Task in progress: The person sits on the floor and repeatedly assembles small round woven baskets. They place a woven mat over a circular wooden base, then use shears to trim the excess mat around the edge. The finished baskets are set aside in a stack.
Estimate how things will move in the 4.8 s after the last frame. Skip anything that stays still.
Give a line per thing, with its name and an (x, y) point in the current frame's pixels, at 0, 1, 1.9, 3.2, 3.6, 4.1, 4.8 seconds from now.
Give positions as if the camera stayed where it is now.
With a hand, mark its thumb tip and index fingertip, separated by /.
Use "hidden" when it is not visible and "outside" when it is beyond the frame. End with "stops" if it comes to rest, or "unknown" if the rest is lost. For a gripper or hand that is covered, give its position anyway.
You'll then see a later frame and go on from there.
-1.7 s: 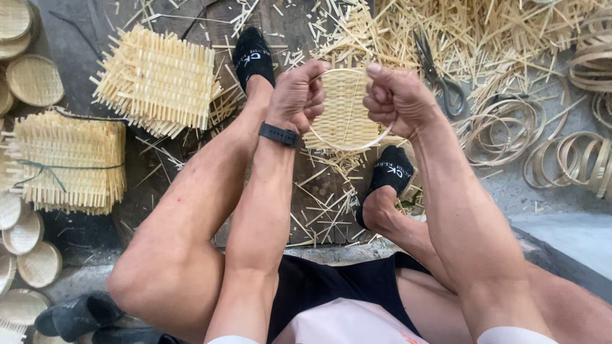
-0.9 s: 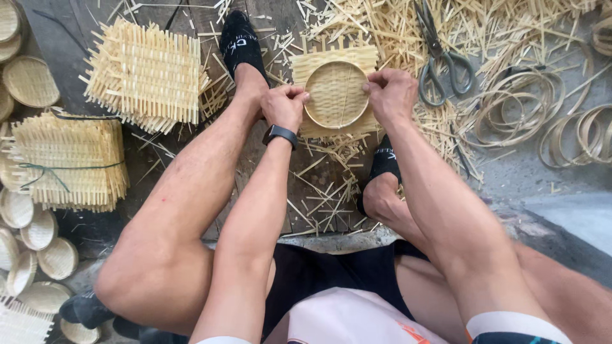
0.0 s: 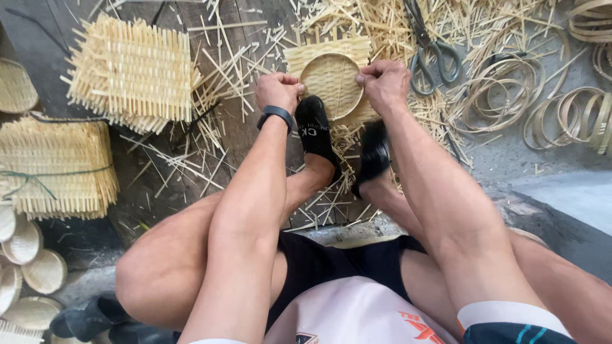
thin bamboo ring: (331, 86) (336, 90) (337, 83) (333, 83) (336, 88) (354, 79) (352, 83)
woven bamboo mat: (330, 81) (338, 84) (343, 86) (341, 77) (343, 83) (362, 72) (360, 77)
round wooden mold with block handle: hidden hidden hidden (334, 86) (334, 88) (352, 80) (352, 83)
large metal shears: (427, 45) (427, 45) (427, 45) (415, 84) (380, 103) (398, 109) (412, 92)
left hand: (300, 86)/(296, 82) (334, 50)/(336, 53) (340, 74)/(335, 57) (342, 112)/(332, 72) (335, 113)/(343, 82) (363, 98)/(335, 62) (353, 102)/(344, 57)
right hand: (360, 74)/(362, 69) (331, 117)/(333, 125) unknown

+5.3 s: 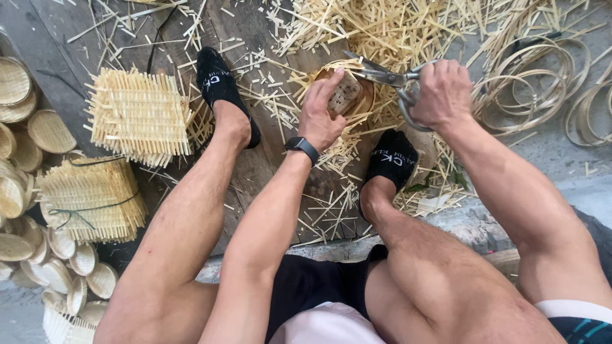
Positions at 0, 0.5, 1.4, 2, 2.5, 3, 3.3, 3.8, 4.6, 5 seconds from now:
thin bamboo ring: (341, 93) (340, 92) (335, 94) (335, 96) (332, 97) (330, 98) (332, 100) (330, 99) (333, 104) (343, 112)
woven bamboo mat: (341, 93) (340, 92) (334, 94) (334, 96) (331, 97) (330, 98) (332, 100) (330, 99) (333, 104) (343, 112)
round wooden mold with block handle: (343, 93) (342, 91) (338, 94) (335, 95) (336, 97) (332, 99) (336, 100) (331, 101) (333, 107) (342, 118)
large metal shears: (403, 81) (399, 77) (410, 87) (383, 77) (388, 80) (394, 79) (384, 78) (388, 77) (430, 56) (425, 53)
left hand: (338, 116)/(342, 70) (331, 115)/(343, 68) (330, 118)/(345, 75) (349, 113)/(352, 84) (341, 125)/(353, 109) (332, 121)/(327, 76) (326, 121)/(341, 82) (326, 121)/(347, 94) (327, 89)/(319, 74) (340, 83)/(338, 77)
right hand: (420, 87)/(437, 83) (417, 80)/(430, 74) (412, 101)/(437, 82) (399, 86)/(420, 76) (406, 86)/(424, 81) (411, 84)/(427, 81) (402, 86)/(420, 73) (400, 89)/(424, 80) (418, 78)/(454, 56) (365, 102)/(366, 100)

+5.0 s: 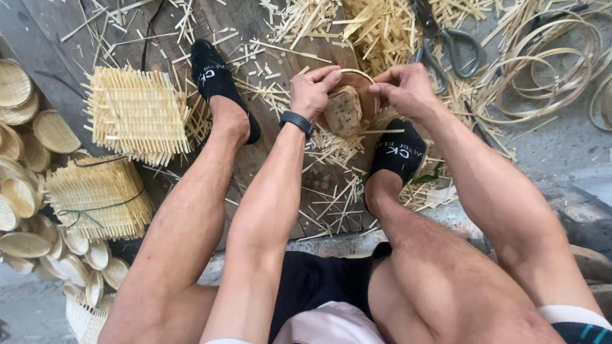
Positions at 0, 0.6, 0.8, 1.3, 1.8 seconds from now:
thin bamboo ring: (346, 101) (346, 95) (346, 95) (338, 92) (339, 89)
woven bamboo mat: (346, 101) (346, 95) (346, 95) (336, 92) (337, 87)
round wooden mold with block handle: (344, 108) (345, 93) (344, 96) (350, 95) (359, 101)
left hand: (342, 70)/(340, 64) (324, 97)/(334, 96) (330, 109)/(335, 105) (321, 99)/(316, 76) (326, 102)/(319, 84)
right hand: (369, 89)/(370, 87) (372, 95)/(370, 100) (370, 101)/(370, 104) (379, 94)/(380, 78) (356, 98)/(378, 68)

